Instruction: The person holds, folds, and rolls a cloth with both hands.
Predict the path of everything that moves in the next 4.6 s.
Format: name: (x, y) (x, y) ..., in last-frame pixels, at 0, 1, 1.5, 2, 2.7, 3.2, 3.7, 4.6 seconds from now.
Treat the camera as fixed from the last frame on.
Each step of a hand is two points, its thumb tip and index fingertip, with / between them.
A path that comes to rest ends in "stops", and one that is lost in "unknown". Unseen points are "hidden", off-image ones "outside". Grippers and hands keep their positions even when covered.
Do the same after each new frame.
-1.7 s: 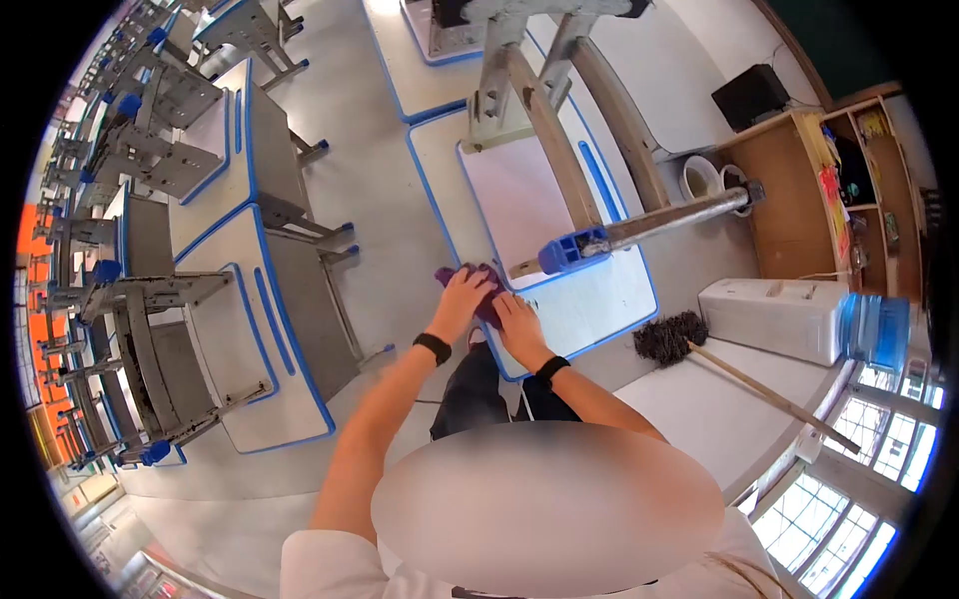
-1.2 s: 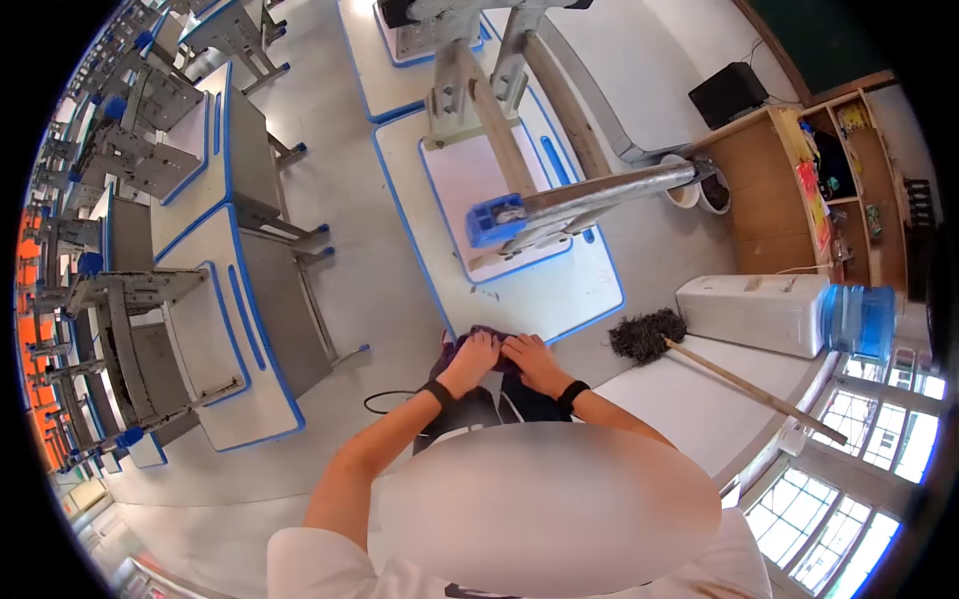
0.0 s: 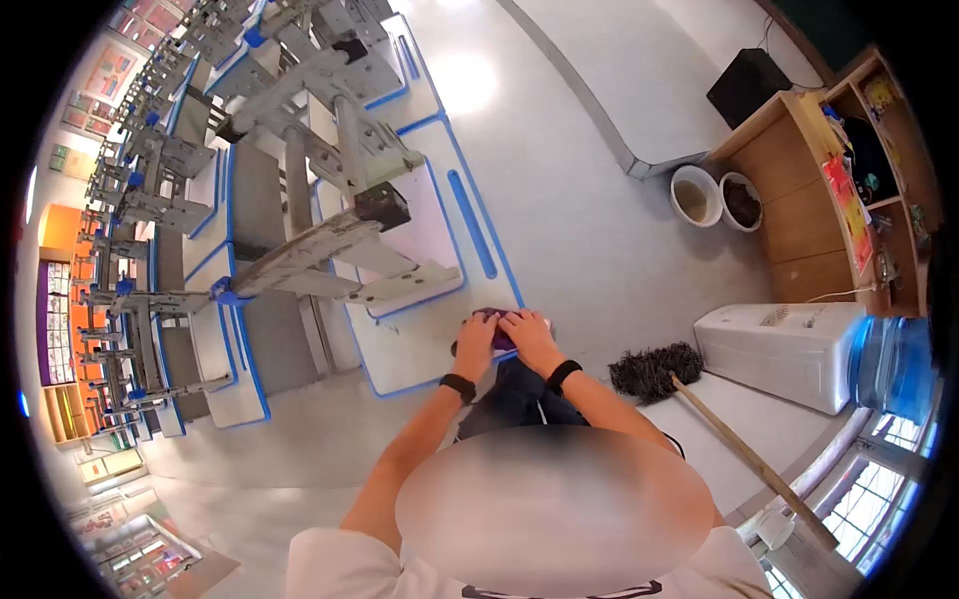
purple cloth: (496, 329) (493, 302) (500, 271) (451, 166) (453, 166) (492, 265) (483, 239) (384, 124)
left hand: (488, 340)/(496, 315) (497, 317)/(484, 296) (498, 284)/(476, 269) (459, 177)/(437, 171) (468, 179)/(441, 168) (508, 273)/(478, 264) (505, 253)/(471, 243) (403, 133)/(374, 131)
right hand: (514, 336)/(500, 320) (509, 291)/(491, 294) (498, 249)/(473, 260) (453, 143)/(441, 152) (464, 144)/(444, 152) (496, 246)/(483, 260) (486, 218)/(476, 232) (387, 105)/(373, 114)

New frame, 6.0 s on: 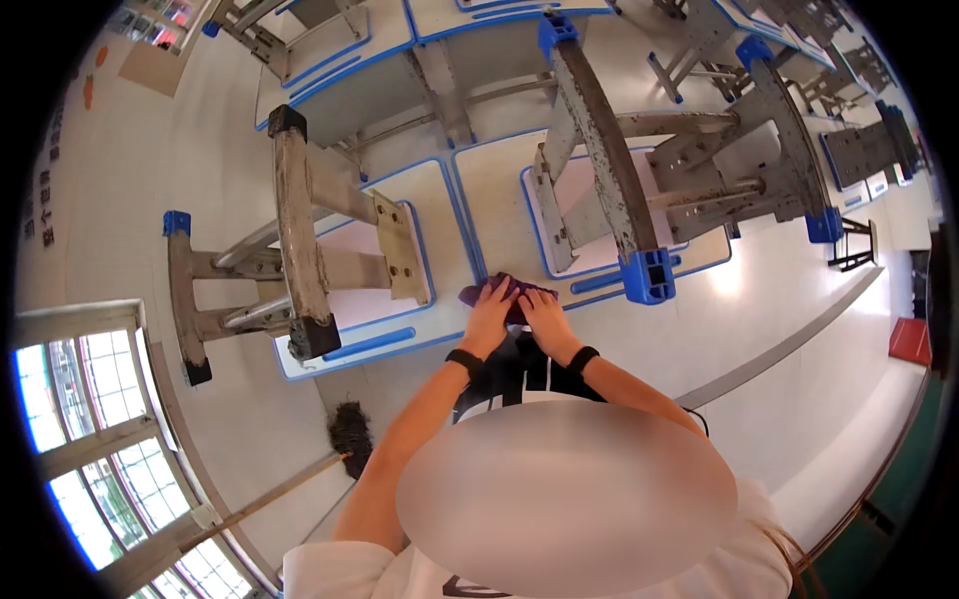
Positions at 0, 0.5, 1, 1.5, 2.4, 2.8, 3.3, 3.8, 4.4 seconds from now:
purple cloth: (509, 298) (508, 302) (506, 310) (586, 299) (613, 295) (670, 281) (707, 272) (719, 231) (718, 240)
left hand: (498, 317)/(517, 288) (497, 319)/(514, 290) (493, 325)/(509, 296) (569, 319)/(581, 283) (601, 316)/(611, 280) (647, 303)/(665, 270) (690, 289)/(704, 259) (711, 251)/(708, 219) (714, 258)/(708, 227)
right hand: (532, 318)/(522, 296) (527, 313)/(518, 295) (525, 319)/(515, 305) (607, 307)/(596, 292) (630, 295)/(618, 281) (689, 288)/(681, 275) (727, 280)/(721, 266) (733, 237)/(727, 225) (733, 237)/(725, 228)

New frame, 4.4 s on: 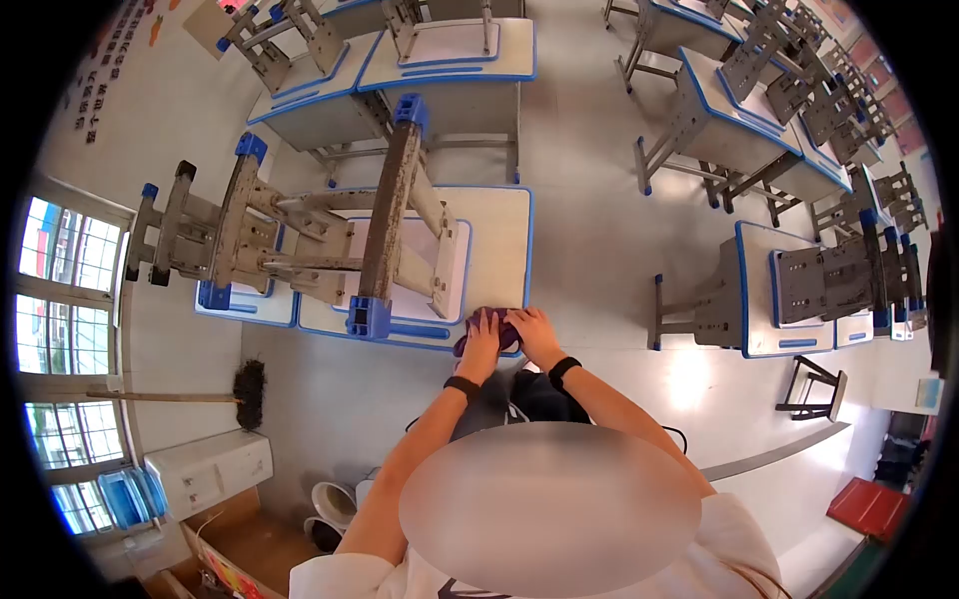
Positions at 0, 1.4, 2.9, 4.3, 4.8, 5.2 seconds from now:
purple cloth: (499, 329) (505, 264) (501, 259) (617, 321) (731, 272) (769, 284)
left hand: (495, 347)/(493, 313) (504, 280)/(498, 254) (502, 280)/(490, 250) (601, 325)/(609, 309) (714, 272)/(734, 266) (760, 277)/(776, 280)
right hand: (520, 333)/(507, 319) (529, 262)/(512, 253) (528, 253)/(505, 245) (627, 329)/(622, 313) (737, 296)/(744, 275) (895, 319)/(898, 321)

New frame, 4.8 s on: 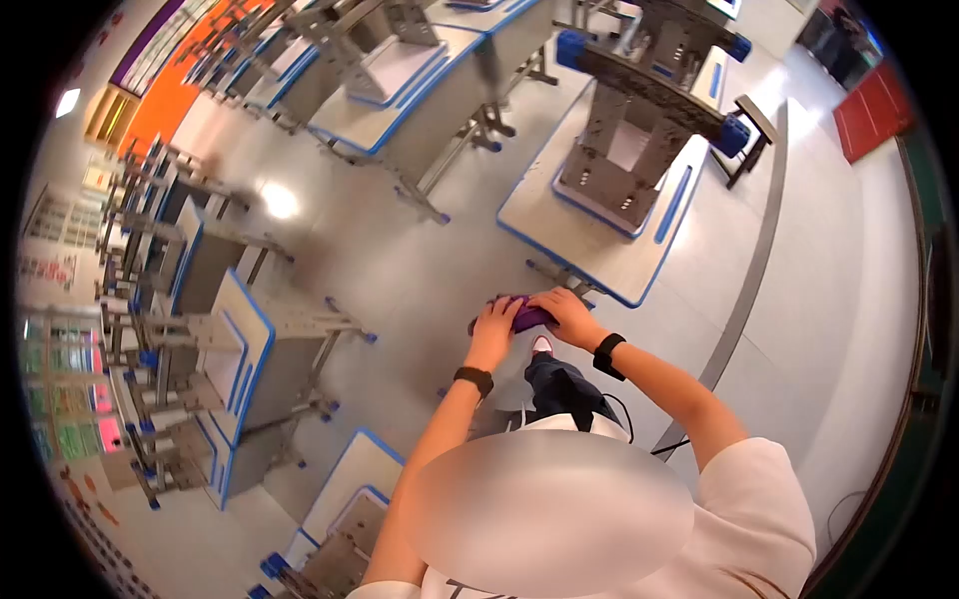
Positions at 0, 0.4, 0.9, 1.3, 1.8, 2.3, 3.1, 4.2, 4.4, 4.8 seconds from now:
purple cloth: (521, 313) (576, 237) (556, 233) (534, 220) (543, 224) (585, 247) (662, 240) (530, 205) (519, 218) (590, 259)
left hand: (510, 330)/(519, 301) (562, 244)/(578, 222) (534, 243)/(559, 221) (513, 225)/(538, 209) (518, 224)/(546, 212) (565, 249)/(590, 236) (648, 248)/(650, 238) (517, 207)/(539, 191) (504, 225)/(526, 208) (583, 262)/(600, 252)
right hand: (550, 321)/(533, 304) (717, 375)/(733, 367) unknown

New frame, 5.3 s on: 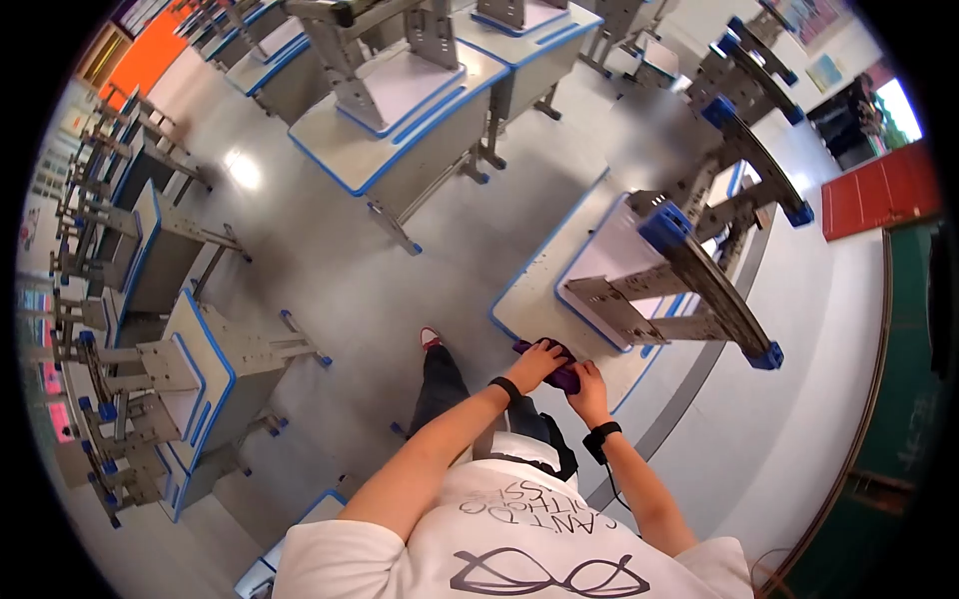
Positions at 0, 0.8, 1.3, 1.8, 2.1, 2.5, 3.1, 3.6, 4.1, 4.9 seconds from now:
purple cloth: (556, 367) (364, 276) (351, 186) (347, 160) (326, 132) (308, 107) (345, 150) (351, 144) (358, 140) (324, 152)
left hand: (547, 369)/(565, 360) (349, 283)/(363, 263) (333, 202)/(343, 177) (328, 169)/(345, 150) (307, 141)/(323, 123) (295, 114)/(309, 98) (335, 150)/(351, 141) (343, 146)/(360, 138) (352, 143)/(367, 135) (278, 104)/(290, 100)
right hand: (571, 385)/(571, 369) (381, 282)/(370, 265) (223, 174)/(213, 167) (210, 66)/(197, 60) (203, 53)/(194, 46) (176, 56)/(171, 49) (259, 101)/(262, 90) (351, 158)/(355, 140) (366, 145)/(365, 133) (341, 167)/(342, 155)

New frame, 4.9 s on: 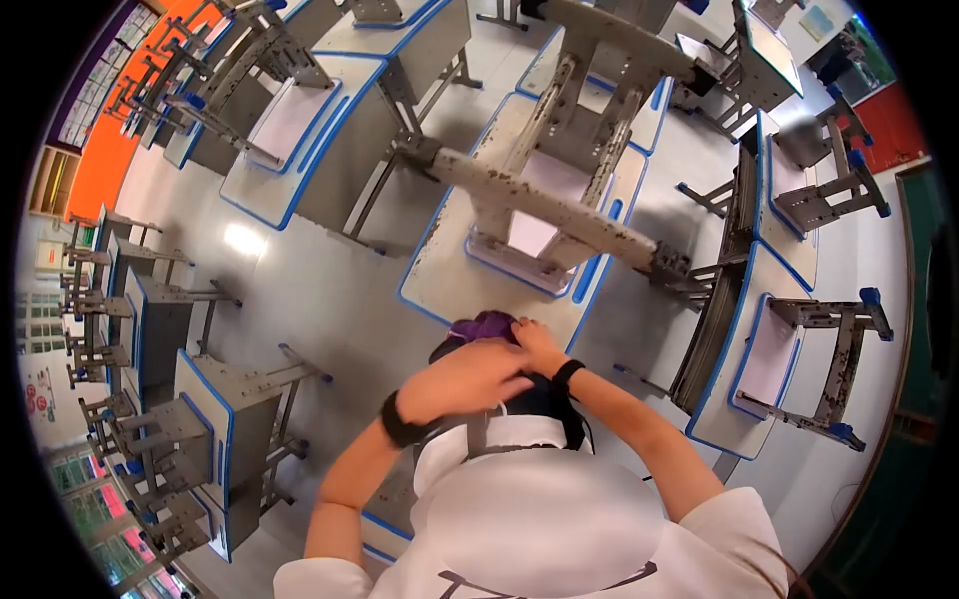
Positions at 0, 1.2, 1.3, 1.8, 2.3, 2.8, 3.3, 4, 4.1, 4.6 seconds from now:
purple cloth: (485, 328) (427, 254) (430, 243) (440, 224) (418, 289) (424, 303) (345, 278) (247, 246) (248, 243) (250, 195)
left hand: (526, 388)/(532, 368) (170, 441)/(157, 396) (166, 388)/(157, 363) (166, 257)/(158, 248) (404, 306)/(420, 285) (408, 309)/(421, 288) (325, 286)/(325, 267) (240, 261)/(239, 246) (240, 256)/(239, 241) (246, 199)/(250, 184)
right hand: (525, 348)/(519, 332) (434, 279)/(445, 262) (434, 271)/(446, 256) (442, 254)/(449, 237) (435, 318)/(434, 288) (231, 418)/(189, 375) unknown

